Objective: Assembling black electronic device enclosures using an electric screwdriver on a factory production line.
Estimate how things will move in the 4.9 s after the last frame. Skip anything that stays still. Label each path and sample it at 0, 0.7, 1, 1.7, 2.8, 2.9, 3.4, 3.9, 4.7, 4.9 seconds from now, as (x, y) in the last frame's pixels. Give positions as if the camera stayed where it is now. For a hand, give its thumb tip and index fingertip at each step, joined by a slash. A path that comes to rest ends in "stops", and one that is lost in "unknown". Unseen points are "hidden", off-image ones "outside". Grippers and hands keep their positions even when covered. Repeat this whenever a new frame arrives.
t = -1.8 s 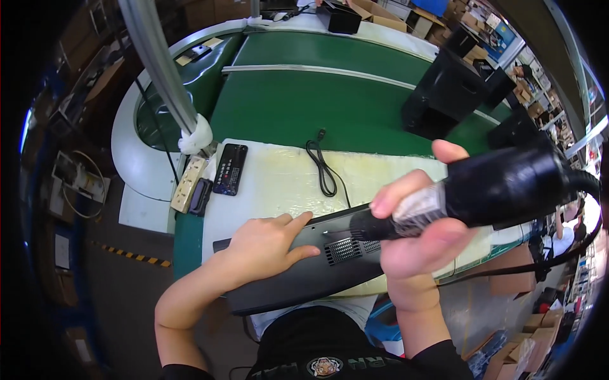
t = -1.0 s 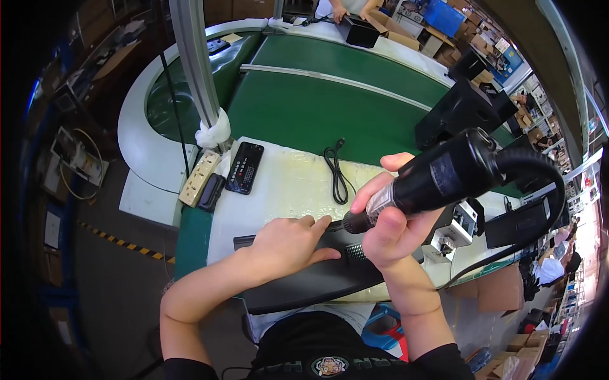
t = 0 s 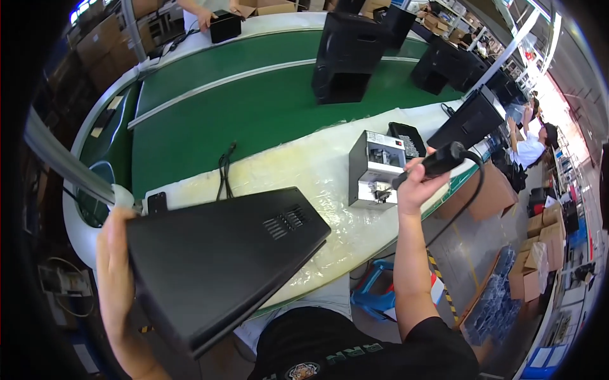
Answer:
black corded electric screwdriver: (428, 168) (486, 17) outside (492, 9) outside outside outside outside (419, 166) (419, 177)
black vented device enclosure with power cord: (219, 261) (308, 203) (306, 203) (305, 200) (302, 200) (302, 201) (305, 201) (303, 206) (258, 221) (261, 220)
left hand: (116, 223)/(136, 224) (339, 154)/(316, 115) (341, 153)/(315, 119) (338, 133)/(331, 119) (341, 156)/(309, 126) (338, 161)/(308, 125) (341, 160)/(311, 124) (321, 174)/(313, 123) (226, 168)/(224, 168) (250, 174)/(249, 168)
right hand: (417, 163)/(439, 154) (529, 5)/outside outside outside outside outside outside outside (408, 169)/(430, 155) (424, 173)/(434, 151)

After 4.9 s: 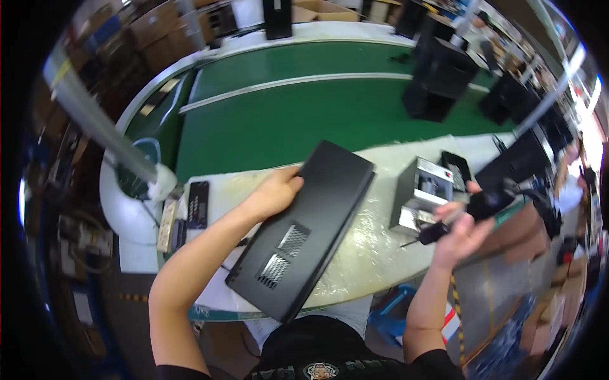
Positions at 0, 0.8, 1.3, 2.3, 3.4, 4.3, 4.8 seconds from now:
black corded electric screwdriver: (463, 217) (292, 134) (284, 139) (475, 210) (218, 233) (233, 228) (479, 216)
black vented device enclosure with power cord: (304, 228) (303, 237) (300, 245) (308, 229) (292, 236) (299, 248) (317, 223)
left hand: (302, 183)/(302, 176) (299, 234)/(286, 204) (295, 237)/(282, 207) (242, 283)/(235, 260) (277, 272)/(260, 258) (274, 272)/(257, 255) (266, 279)/(241, 255)
right hand: (468, 213)/(482, 191) (283, 141)/(323, 85) (266, 154)/(305, 100) (474, 208)/(498, 203) (190, 272)/(237, 182) (212, 271)/(248, 161) (478, 209)/(502, 207)

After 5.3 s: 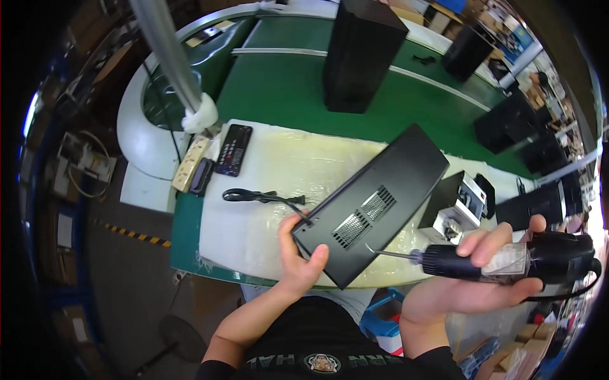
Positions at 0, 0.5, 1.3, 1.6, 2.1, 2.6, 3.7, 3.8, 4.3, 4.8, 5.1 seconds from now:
black corded electric screwdriver: (509, 260) (408, 212) (387, 218) (379, 223) (342, 209) (334, 212) (468, 224) (446, 221) (393, 204) stops
black vented device enclosure with power cord: (371, 204) (360, 204) (357, 203) (356, 203) (344, 211) (344, 210) (321, 129) (327, 82) (332, 49) (370, 64) (370, 64)
black vented device enclosure with power cord: (360, 55) (360, 55) (360, 55) (360, 55) (360, 55) (360, 55) (360, 55) (360, 55) (360, 55) (421, 72) (450, 79)
left hand: (324, 247)/(298, 216) (317, 243)/(303, 218) (310, 239)/(303, 217) (310, 237)/(304, 218) (312, 239)/(305, 218) (313, 240)/(306, 215) (303, 159)/(312, 153) (310, 102)/(320, 109) (297, 22)/(295, 34) (431, 35)/(432, 29) (457, 73)/(440, 61)
right hand: (544, 288)/(538, 215) (427, 263)/(420, 138) (385, 268)/(441, 123) (372, 267)/(398, 143) (330, 266)/(383, 110) (305, 269)/(388, 117) (488, 228)/(476, 205) (464, 220)/(455, 203) (407, 198)/(393, 185) (398, 195)/(384, 182) (401, 196)/(387, 180)

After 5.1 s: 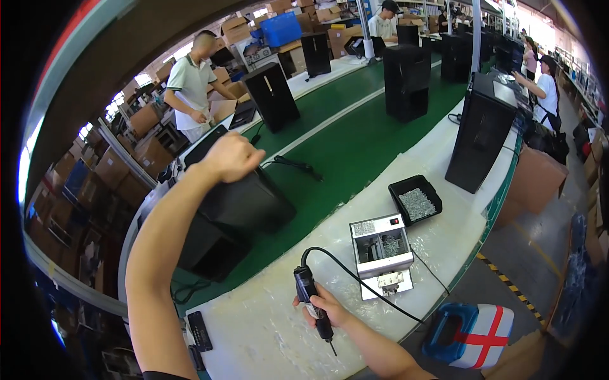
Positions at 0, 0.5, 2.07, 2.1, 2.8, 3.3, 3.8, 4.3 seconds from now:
black corded electric screwdriver: (313, 303) (366, 332) (230, 365) (228, 365) (398, 293) (367, 361) outside outside
black vented device enclosure with power cord: (238, 185) (251, 251) (296, 374) (297, 374) (301, 373) (312, 360) (314, 367) (312, 369)
left hand: (258, 153)/(239, 160) (164, 211)/(172, 239) outside/(224, 372) outside/(224, 372) outside/(228, 374) outside/(239, 365) stops
right hand: (313, 298)/(300, 287) (360, 346)/(346, 317) outside/(229, 321) outside/(226, 320) (390, 307)/(432, 254) outside/(391, 307) outside/(158, 349) outside/(146, 337)

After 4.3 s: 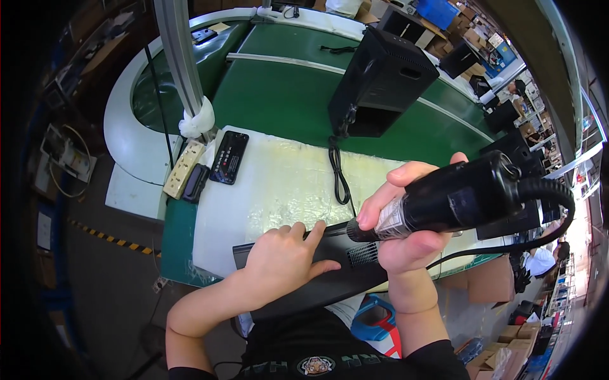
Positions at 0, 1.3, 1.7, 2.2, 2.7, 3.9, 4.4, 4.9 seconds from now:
black corded electric screwdriver: (423, 207) (523, 237) (580, 170) (566, 144) (557, 214) (497, 169) (459, 132) (457, 123)
black vented device enclosure with power cord: (328, 268) (441, 234) (439, 231) (444, 232) (419, 220) (379, 213) (374, 223) (370, 227)
left hand: (335, 267)/(319, 226) (470, 212)/(463, 168) (474, 212)/(463, 177) (478, 213)/(464, 181) (393, 163)/(385, 172) (384, 209)/(369, 179) (382, 210)/(367, 175) (379, 212)/(365, 178)
right hand: (443, 265)/(460, 141) (532, 240)/(536, 225) unknown

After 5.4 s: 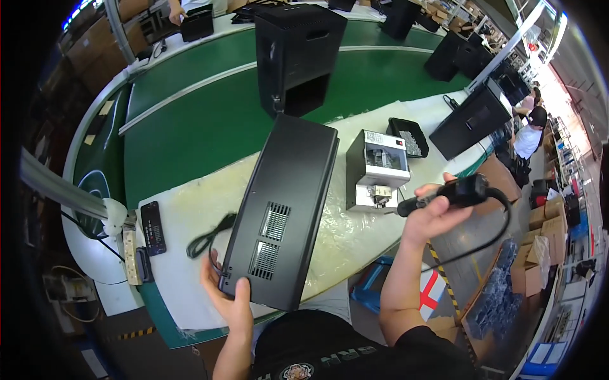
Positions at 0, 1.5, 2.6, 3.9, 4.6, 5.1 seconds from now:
black corded electric screwdriver: (442, 198) (189, 251) (424, 195) (170, 303) (402, 214) (340, 247)
black vented device enclosure with power cord: (281, 211) (266, 228) (280, 214) (267, 220) (262, 149) (262, 52)
left hand: (240, 281)/(208, 258) (256, 264)/(235, 263) (248, 282)/(220, 262) (275, 275)/(236, 256) (254, 193)/(258, 184) (262, 60)/(270, 61)
right hand: (448, 200)/(472, 186) (184, 312)/(197, 153) (433, 196)/(449, 176) (172, 323)/(150, 261) (431, 209)/(407, 189) (336, 250)/(326, 234)

